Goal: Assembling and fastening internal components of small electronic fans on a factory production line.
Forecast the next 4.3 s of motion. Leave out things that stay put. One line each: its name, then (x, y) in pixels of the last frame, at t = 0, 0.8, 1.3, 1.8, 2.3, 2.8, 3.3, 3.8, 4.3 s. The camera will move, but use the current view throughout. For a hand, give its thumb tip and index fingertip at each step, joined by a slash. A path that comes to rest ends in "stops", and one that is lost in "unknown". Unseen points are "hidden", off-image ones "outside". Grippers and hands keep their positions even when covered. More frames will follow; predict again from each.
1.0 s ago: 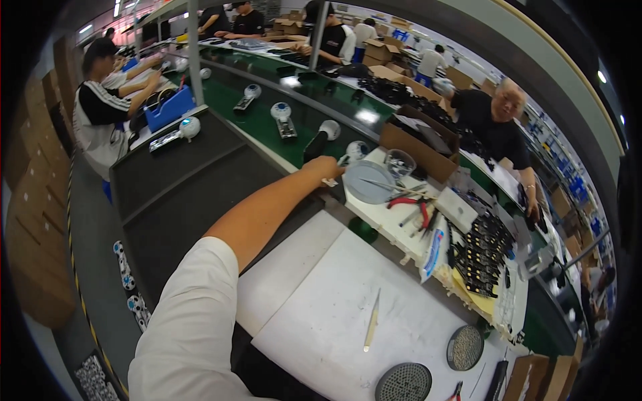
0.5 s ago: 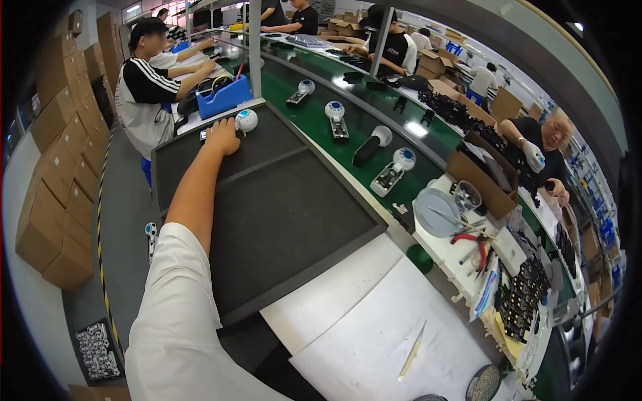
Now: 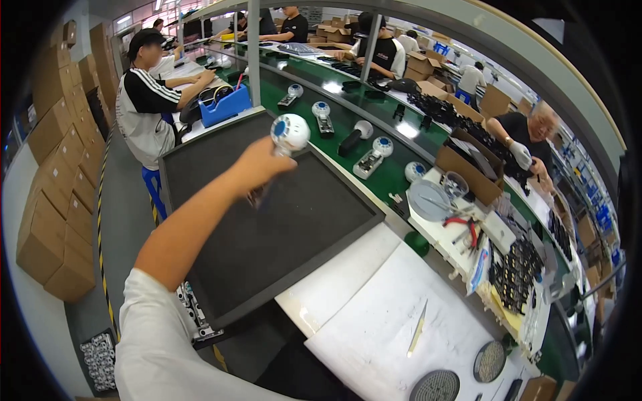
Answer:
white handheld fan with blue cap: (278, 155) outside (437, 398) (421, 400) outside (390, 374) (386, 364) (414, 390) (408, 390)
left hand: (292, 167)/(291, 153) outside outside/(439, 387) outside outside (365, 357)/(397, 378) (364, 376)/(389, 371) outside/(407, 393) outside/(399, 394)
right hand: outside outside outside outside outside (420, 346)/(422, 339) (434, 389)/(441, 381) outside outside

